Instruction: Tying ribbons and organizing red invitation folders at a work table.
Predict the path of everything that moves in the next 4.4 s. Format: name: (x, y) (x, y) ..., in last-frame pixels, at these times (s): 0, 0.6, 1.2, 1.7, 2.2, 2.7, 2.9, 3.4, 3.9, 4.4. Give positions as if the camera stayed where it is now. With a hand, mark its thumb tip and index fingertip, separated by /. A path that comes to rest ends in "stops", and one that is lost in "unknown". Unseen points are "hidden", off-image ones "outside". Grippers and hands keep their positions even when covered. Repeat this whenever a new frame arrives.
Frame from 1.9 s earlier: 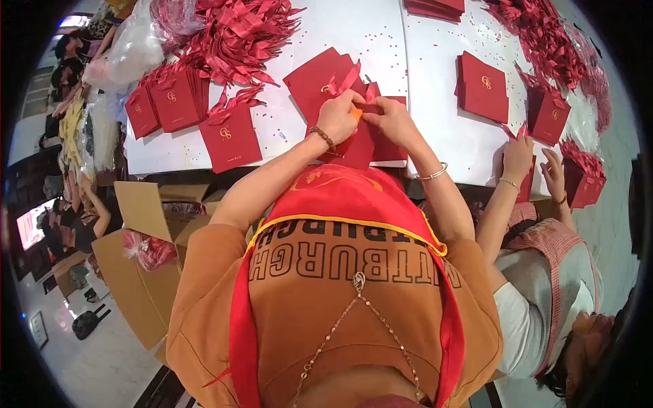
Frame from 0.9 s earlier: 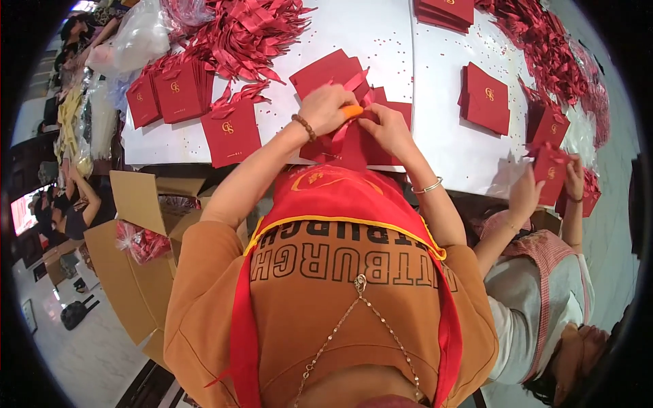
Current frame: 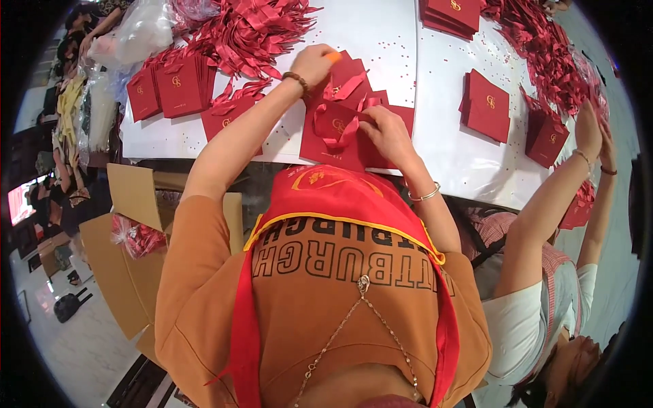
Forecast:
orange hook tool: (333, 58) (352, 99) (308, 81) (235, 114) (212, 113) (271, 87) (298, 78) (329, 126) (329, 113) (333, 112)
red paper bag with gold logo: (335, 137) (330, 138) (324, 120) (260, 132) (236, 129) (230, 130) stops
red paper bag with gold logo: (390, 138) (390, 138) (390, 138) (390, 138) (378, 136) (375, 140) (374, 140) (354, 138) stops
red satin ribbon: (333, 137) (341, 136) (343, 93) (257, 98) (229, 102) (222, 105) stops
red satin ribbon: hidden hidden hidden hidden hidden hidden (274, 66) (300, 74) (312, 71) (310, 74)
left hand: (341, 62)/(338, 66) (355, 96)/(346, 99) (310, 70)/(310, 65) (242, 108)/(227, 90) (212, 113)/(209, 99) (285, 78)/(287, 73) (296, 76)/(301, 70) (332, 120)/(339, 111) (332, 111)/(330, 107) (336, 109)/(331, 108)
right hand: (362, 124)/(364, 116) (353, 128)/(355, 117) (355, 121)/(360, 107) (299, 104)/(303, 83) (381, 105)/(384, 94) (372, 121)/(381, 113) (365, 117)/(375, 109) (349, 110)/(352, 102) (347, 114)/(349, 100) (346, 116)/(347, 102)

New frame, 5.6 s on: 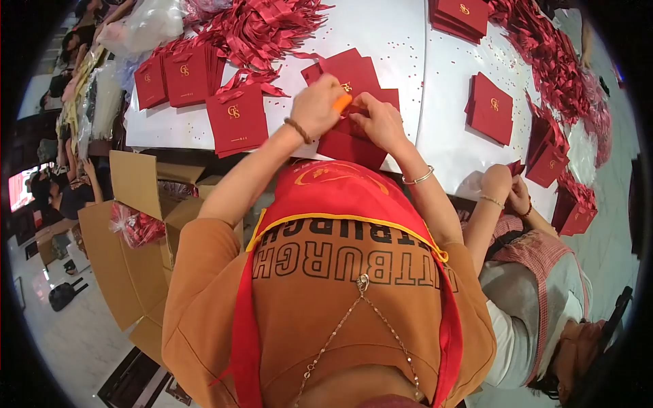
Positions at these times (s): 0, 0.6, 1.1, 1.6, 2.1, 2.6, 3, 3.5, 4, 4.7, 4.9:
orange hook tool: (343, 101) (341, 104) (333, 58) (298, 57) (352, 97) (360, 114) (365, 114) (363, 123) stops
red satin ribbon: (318, 63) (326, 123) (320, 115) (317, 93) (328, 112) (315, 111) (317, 118) stops
left hand: (345, 99)/(342, 95) (342, 110)/(334, 107) (335, 57)/(326, 61) (299, 54)/(299, 52) (356, 96)/(356, 97) (365, 113)/(369, 110) (368, 110)/(368, 106) (363, 114)/(368, 107) (366, 118)/(371, 110) (366, 112)/(369, 107) (362, 115)/(365, 108)
right hand: (355, 112)/(357, 104) (347, 118)/(353, 113) (350, 115)/(357, 110) (351, 113)/(358, 103) (376, 124)/(380, 109) (379, 113)/(381, 109) (375, 119)/(378, 110) stops

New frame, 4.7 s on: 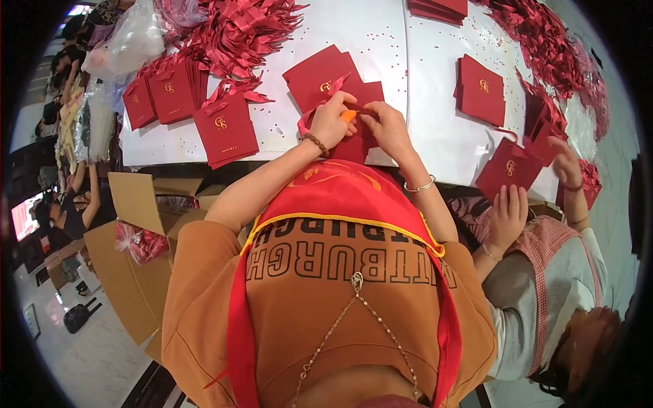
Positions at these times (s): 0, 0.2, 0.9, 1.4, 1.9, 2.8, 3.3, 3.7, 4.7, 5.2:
orange hook tool: (349, 115) (348, 115) (343, 105) (346, 102) (344, 100) (340, 84) (347, 85) (315, 33) (295, 89) (289, 109)
red paper bag with gold logo: (343, 139) (341, 139) (331, 138) (330, 137) (329, 137) (325, 136) (322, 133) (321, 142) (339, 120) (339, 121)
red satin ribbon: (305, 122) (302, 124) (316, 135) (314, 140) (313, 141) (325, 139) (328, 142) (325, 103) (339, 75) (337, 74)
red satin ribbon: hidden hidden hidden hidden hidden hidden hidden hidden (244, 21) (272, 78)
left hand: (351, 109)/(354, 103) (348, 112)/(350, 104) (343, 103)/(335, 102) (347, 103)/(343, 105) (348, 104)/(347, 107) (342, 83)/(337, 85) (348, 83)/(344, 83) (329, 33)/(338, 38) (247, 38)/(249, 33) (288, 105)/(285, 100)
right hand: (364, 118)/(366, 109) (364, 117)/(366, 109) (357, 119)/(353, 110) (353, 120)/(352, 111) (346, 120)/(355, 109) (348, 123)/(351, 112) (351, 126)/(350, 116) (355, 138)/(353, 129) (349, 109)/(348, 105) (347, 104)/(346, 98)

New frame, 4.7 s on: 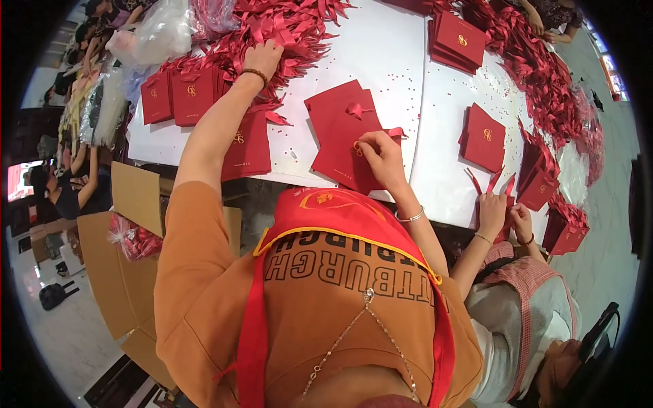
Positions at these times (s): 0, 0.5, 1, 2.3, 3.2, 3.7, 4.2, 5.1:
orange hook tool: (314, 117) (304, 134) (313, 108) (342, 133) (345, 135) (337, 132) (338, 95) (341, 126)
red paper bag with gold logo: (352, 153) (352, 154) (352, 156) (352, 161) (353, 165) (348, 165) stops
red satin ribbon: (273, 39) (293, 101) (285, 100) (305, 103) (303, 104) (324, 149) (326, 139) (334, 131)
left hand: (274, 57)/(276, 52) (303, 131)/(301, 125) (317, 105)/(310, 108) (345, 128)/(345, 126) (347, 133)/(347, 121) (337, 136)/(335, 133) (339, 99)/(335, 103) (346, 123)/(355, 125)
right hand: (363, 144)/(363, 140) (362, 139)/(362, 133) (358, 133)/(360, 122) (354, 138)/(353, 126) (353, 145)/(351, 128) (346, 150)/(350, 142) (346, 149)/(350, 142) (361, 145)/(363, 135)

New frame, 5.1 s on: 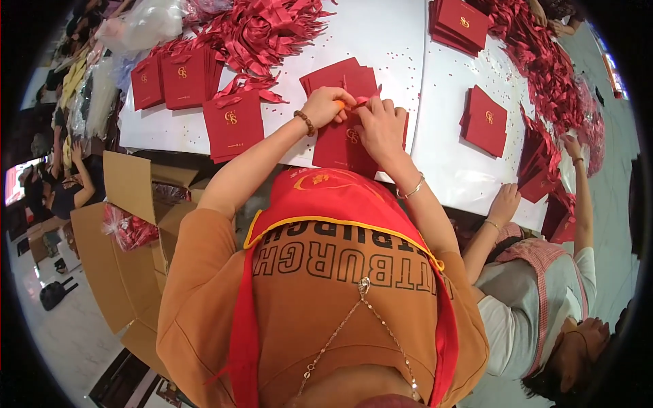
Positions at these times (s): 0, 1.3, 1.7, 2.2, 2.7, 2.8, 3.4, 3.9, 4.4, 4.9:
orange hook tool: (340, 105) (364, 128) (361, 129) (363, 132) (358, 118) (358, 116) (325, 71) (362, 99) (333, 91) (243, 101)
red paper bag with gold logo: (345, 143) (354, 152) (354, 152) (351, 152) (344, 149) (344, 148) (343, 144) (344, 146) (339, 126) (260, 124)
red satin ribbon: (363, 101) (361, 100) (358, 101) (360, 102) (371, 100) (372, 100) (354, 104) (376, 119) (377, 104) hidden
red satin ribbon: (332, 110) (326, 116) (322, 119) (325, 121) (327, 141) (326, 141) (338, 141) (343, 143) (362, 97) (267, 90)
left hand: (345, 102)/(353, 104) (363, 124)/(367, 112) (360, 126)/(366, 118) (363, 127)/(367, 121) (360, 118)/(354, 119) (358, 120)/(355, 124) (333, 72)/(329, 69) (366, 97)/(356, 95) (341, 77)/(336, 69) (249, 94)/(236, 78)
right hand: (360, 124)/(362, 114) (374, 130)/(376, 121) (374, 130)/(375, 125) (374, 134)/(376, 125) (370, 134)/(367, 125) (369, 134)/(365, 126) (370, 135)/(371, 128) (369, 138)/(370, 130) (375, 128)/(381, 119) (315, 109)/(322, 89)

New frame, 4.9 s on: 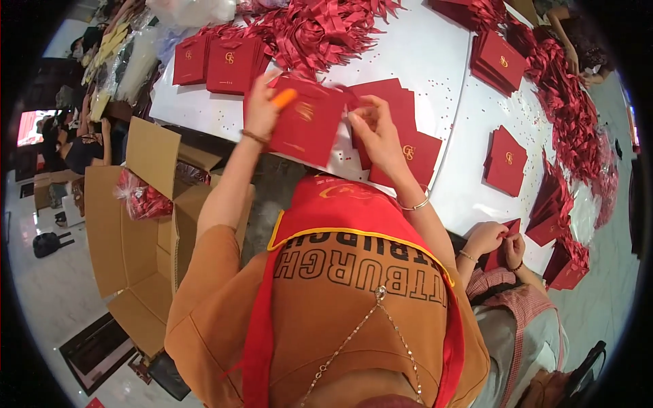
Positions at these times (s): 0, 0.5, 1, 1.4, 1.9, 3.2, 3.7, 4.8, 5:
orange hook tool: (284, 98) (273, 81) (311, 95) (340, 107) (356, 85) (384, 139) (384, 139) (398, 113) (361, 71)
red paper bag with gold logo: (303, 122) (276, 111) stops
red paper bag with gold logo: (408, 161) (408, 161) (400, 158) (395, 157) (392, 164) (385, 166) (385, 167) (378, 165) (379, 165)
red satin ribbon: (311, 92) (284, 85) (279, 85) stops
red satin ribbon: hidden hidden (326, 24) (346, 75) (350, 75) (351, 92) (350, 91) (360, 133) (347, 113)
left hand: (291, 93)/(281, 75) (272, 78)/(274, 68) (336, 37)/(340, 35) (341, 101)/(342, 95) (359, 81)/(356, 85) (387, 134)/(388, 130) (387, 136)/(388, 125) (400, 115)/(395, 118) (366, 70)/(357, 68)
right hand: (354, 119)/(363, 102) (383, 135)/(383, 129) (394, 143)/(394, 138) (411, 140)/(419, 128) (400, 149)/(410, 141) (394, 142)/(394, 132) (393, 144)/(395, 135) (382, 148)/(386, 142) (388, 142)/(394, 134)

